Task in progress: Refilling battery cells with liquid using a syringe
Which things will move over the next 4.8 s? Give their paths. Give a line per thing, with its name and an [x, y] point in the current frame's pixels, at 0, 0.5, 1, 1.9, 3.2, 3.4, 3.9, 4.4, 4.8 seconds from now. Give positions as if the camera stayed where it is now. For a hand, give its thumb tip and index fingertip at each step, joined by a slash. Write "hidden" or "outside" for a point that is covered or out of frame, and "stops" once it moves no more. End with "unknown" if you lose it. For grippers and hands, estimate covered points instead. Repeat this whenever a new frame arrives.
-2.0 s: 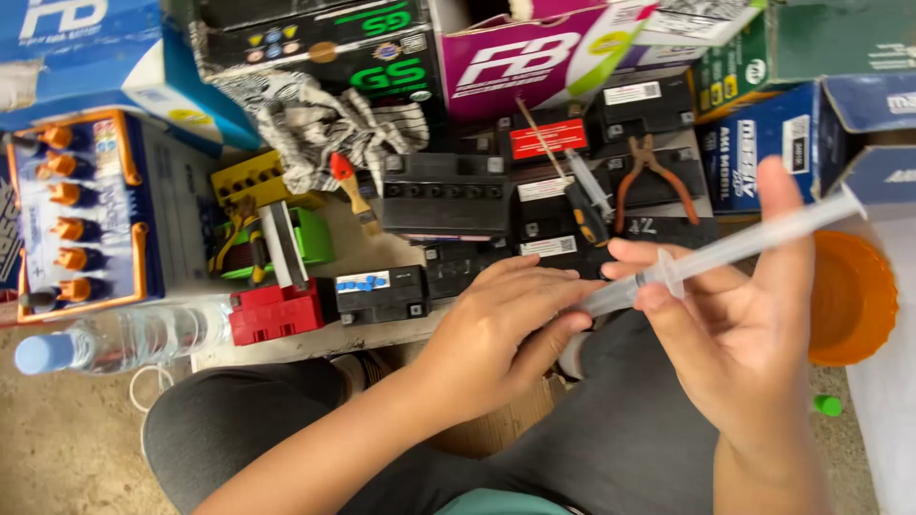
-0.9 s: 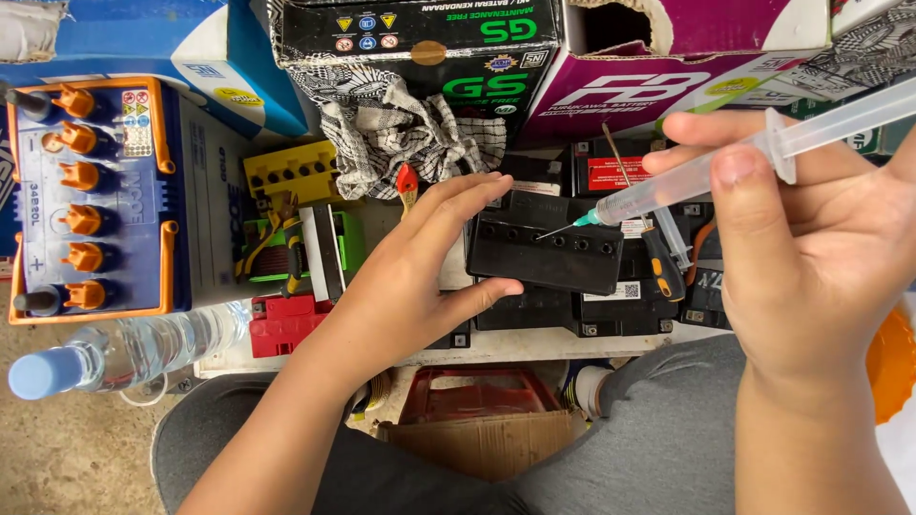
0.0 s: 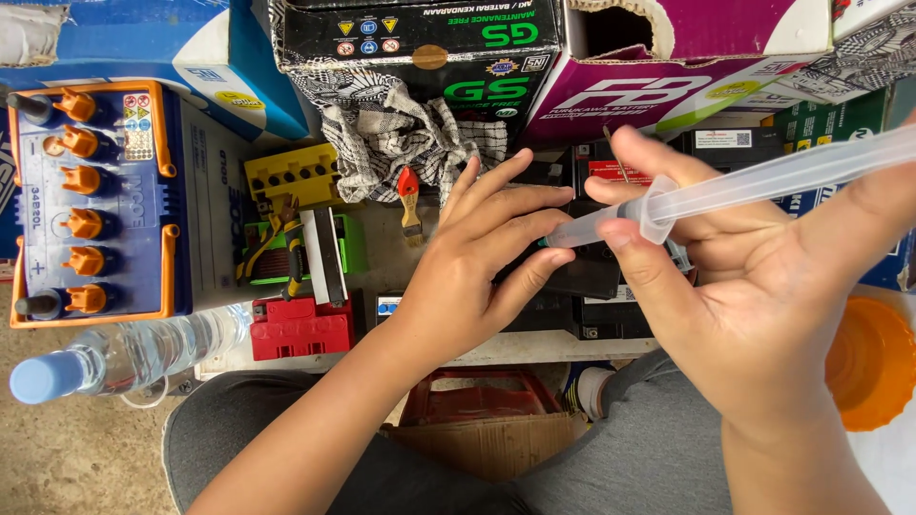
large clear syringe with green needle hub: [680, 203] [677, 199] [688, 201] [677, 213] [683, 204] [673, 215] [665, 213] [658, 207] [680, 206]
left hand: [563, 258]/[568, 224] [560, 253]/[566, 221] [564, 303]/[527, 156] [561, 304]/[527, 159] [566, 304]/[538, 169] [559, 269]/[569, 220] [552, 256]/[567, 218] [565, 274]/[558, 200] [571, 294]/[531, 166]
right hand: [626, 220]/[874, 125] [625, 204]/[892, 145] [648, 193]/[798, 136] [652, 206]/[846, 185] [653, 196]/[817, 129] [618, 216]/[712, 155] [621, 217]/[840, 137] [634, 200]/[825, 152] [644, 206]/[842, 179]

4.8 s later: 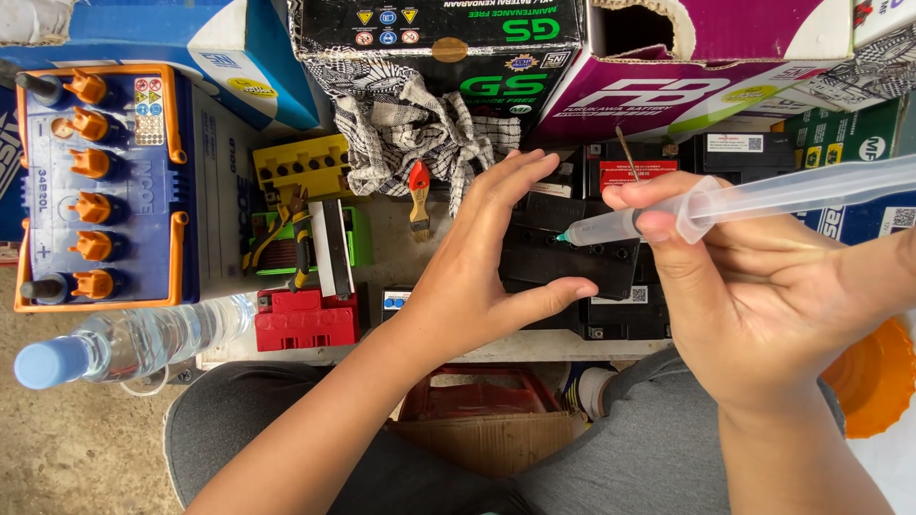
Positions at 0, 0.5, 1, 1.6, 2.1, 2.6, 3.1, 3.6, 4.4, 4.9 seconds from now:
large clear syringe with green needle hub: [708, 207] [711, 209] [713, 211] [716, 214] [724, 216] [729, 215] [770, 205] [804, 162] [740, 77] [715, 64]
left hand: [587, 293]/[552, 163] [586, 293]/[550, 163] [587, 292]/[551, 165] [588, 292]/[550, 166] [587, 292]/[551, 165] [587, 292]/[551, 165] [587, 292]/[551, 165] [586, 292]/[549, 164] [622, 178]/[642, 121] [631, 183]/[648, 146]
right hand: [665, 207]/[889, 185] [674, 204]/[838, 212] [675, 211]/[829, 225] [674, 211]/[818, 227] [686, 209]/[854, 209] [692, 207]/[871, 182] [731, 195]/[690, 204] [786, 154]/[729, 135] [753, 78]/outside outside

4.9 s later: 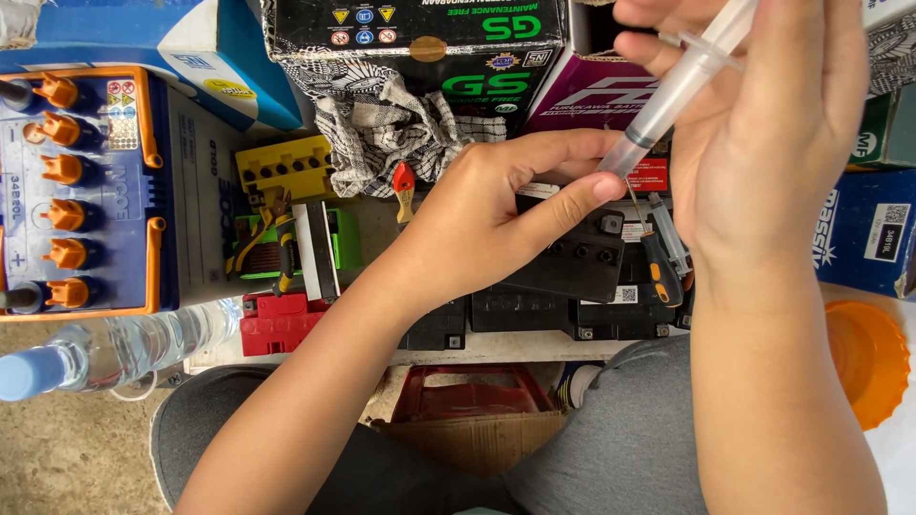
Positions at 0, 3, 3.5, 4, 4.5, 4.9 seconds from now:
large clear syringe with green needle hub: [696, 64] [684, 96] [678, 106] [676, 108] [764, 126] [792, 138]
left hand: [611, 188]/[630, 148] [580, 212]/[613, 170] [577, 217]/[609, 181] [573, 217]/[603, 189] [554, 266]/[558, 144] [518, 299]/[508, 149]

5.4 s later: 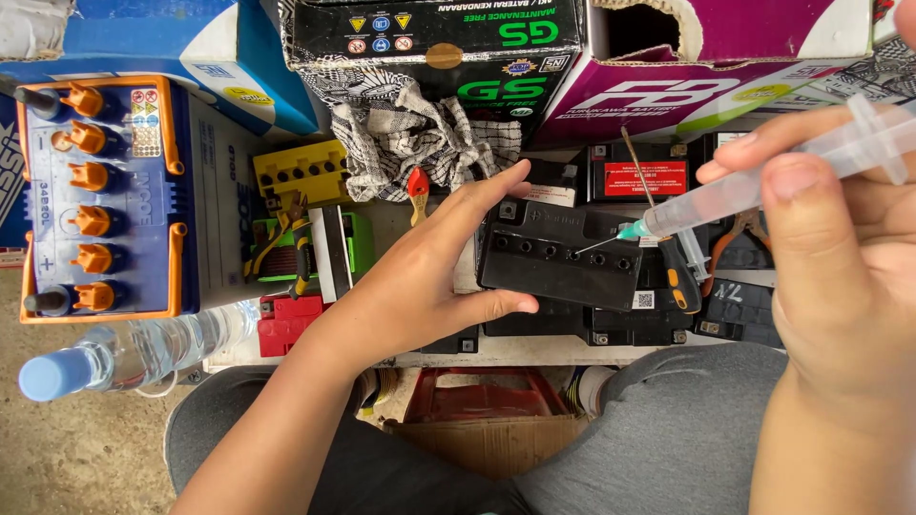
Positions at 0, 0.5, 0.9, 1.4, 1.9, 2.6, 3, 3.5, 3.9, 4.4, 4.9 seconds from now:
large clear syringe with green needle hub: [844, 149] [795, 168] [802, 203] [718, 212] [671, 204] [679, 210] [665, 217] [695, 208] [670, 229] stops
right hand: [788, 154]/[790, 126] [725, 179]/[823, 69] [769, 204]/[741, 185] [650, 212]/[804, 120] [617, 216]/[809, 167] [637, 209]/[703, 177] [628, 217]/[699, 201] [639, 207]/[676, 202] [628, 237]/[806, 198] [630, 232]/[754, 194] [627, 226]/[708, 243]

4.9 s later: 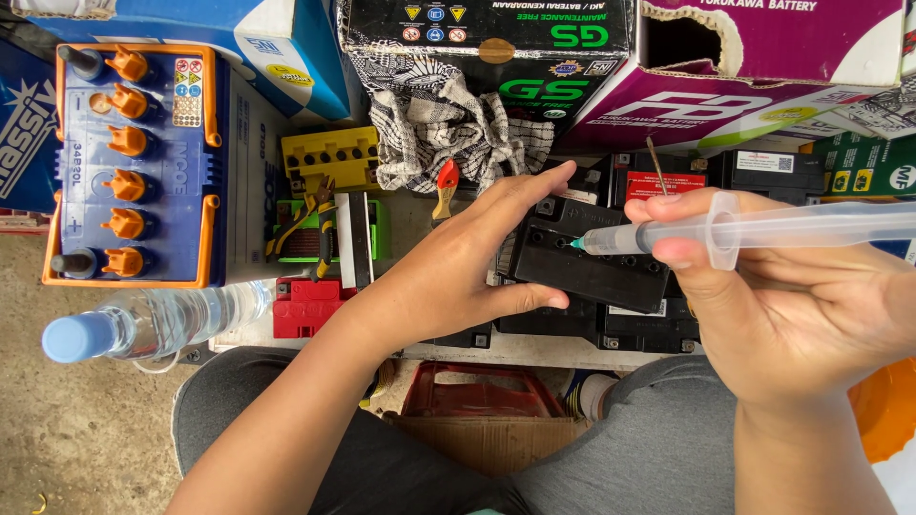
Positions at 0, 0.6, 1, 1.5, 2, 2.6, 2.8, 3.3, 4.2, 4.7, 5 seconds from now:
large clear syringe with green needle hub: [727, 232] [714, 234] [710, 226] [708, 233] [716, 236] [728, 239] [724, 239] [719, 243] [695, 245] [674, 244] [710, 231]
right hand: [681, 226]/[784, 241] [664, 238]/[893, 184] [663, 226]/[864, 156] [659, 239]/[848, 183] [672, 247]/[836, 202] [689, 248]/[843, 207] [691, 248]/[835, 211] [694, 248]/[821, 215] [692, 252]/[784, 219] [689, 248]/[741, 211] [753, 229]/[823, 175]

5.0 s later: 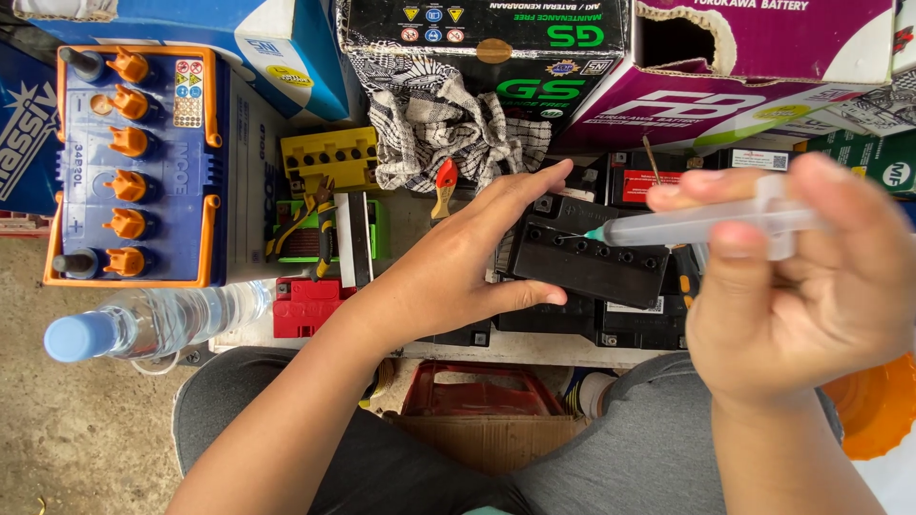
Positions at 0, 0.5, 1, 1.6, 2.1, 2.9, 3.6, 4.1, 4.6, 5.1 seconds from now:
large clear syringe with green needle hub: [704, 225] [826, 193] [790, 174] [752, 181] [733, 172] [754, 164] [800, 176] [791, 227] [758, 215] [748, 218]
right hand: [746, 223]/[813, 168] outside/[871, 159] outside/[871, 72] [859, 149]/[789, 112] [823, 135]/[745, 132] [873, 124]/[756, 129] outside/[815, 151] outside/[842, 208] [905, 207]/[797, 190] [886, 186]/[806, 170]

